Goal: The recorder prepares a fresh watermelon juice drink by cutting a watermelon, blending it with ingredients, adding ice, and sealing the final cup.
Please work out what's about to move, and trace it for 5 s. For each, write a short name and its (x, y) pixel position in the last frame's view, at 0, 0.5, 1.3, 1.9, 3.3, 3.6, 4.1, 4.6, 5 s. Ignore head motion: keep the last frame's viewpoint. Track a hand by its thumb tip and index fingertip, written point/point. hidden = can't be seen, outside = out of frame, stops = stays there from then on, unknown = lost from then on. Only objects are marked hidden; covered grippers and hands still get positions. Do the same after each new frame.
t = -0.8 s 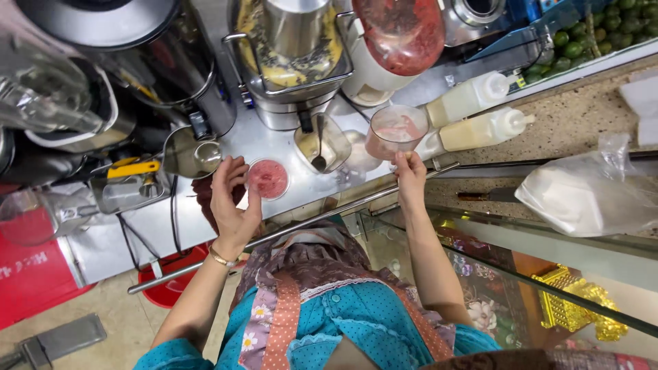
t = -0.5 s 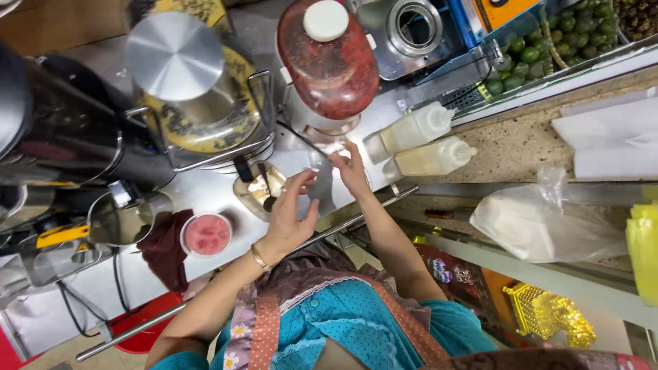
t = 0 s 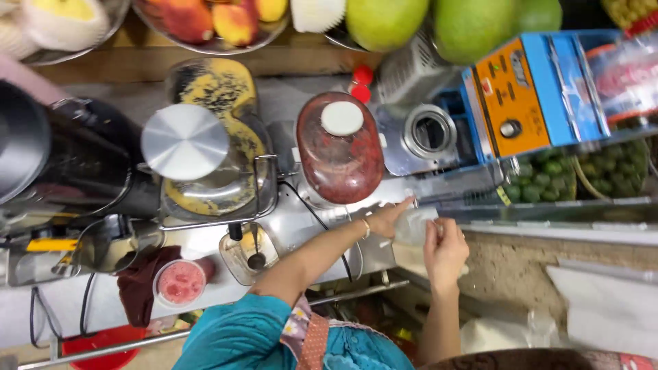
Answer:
translucent squeeze bottle of clear syrup: (413, 226) (426, 262) (87, 342) (38, 355) (62, 345) (69, 338) (64, 343) (75, 338) (77, 327)
metal spoon: (255, 248) (255, 248) (254, 251) (253, 272) (223, 285) (229, 284) (227, 281) (229, 286) (231, 290)
left hand: (395, 237)/(414, 195) (406, 290)/(406, 231) outside/(72, 318) (74, 364)/(40, 320) (90, 357)/(71, 312) (98, 353)/(69, 310) (94, 354)/(67, 312) (99, 355)/(70, 313) (78, 363)/(30, 324)
right hand: (431, 222)/(436, 223) (469, 262)/(480, 263) (254, 243)/(252, 246) (269, 282)/(266, 279) (239, 296)/(234, 290) (241, 297)/(237, 291) (242, 292)/(235, 287) (244, 300)/(238, 294) (247, 311)/(241, 306)

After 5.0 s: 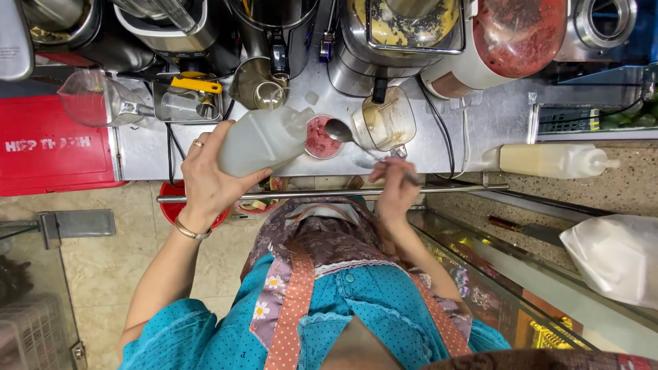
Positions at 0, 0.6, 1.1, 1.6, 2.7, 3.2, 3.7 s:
plastic cup of watermelon juice: (322, 138) (322, 138) (322, 138) (320, 140) outside outside (620, 16)
translucent squeeze bottle of clear syrup: (261, 142) (295, 170) (308, 172) (594, 102) (537, 124) stops
metal spoon: (366, 150) (378, 135) (378, 135) (378, 135) (378, 135) hidden hidden
left hand: (267, 171)/(235, 125) (296, 197)/(267, 148) (309, 210)/(284, 156) (331, 167)/(314, 109) outside outside (593, 53)/outside
right hand: (394, 164)/(386, 160) (380, 134)/(393, 108) (318, 209)/(365, 144) (558, 104)/outside unknown

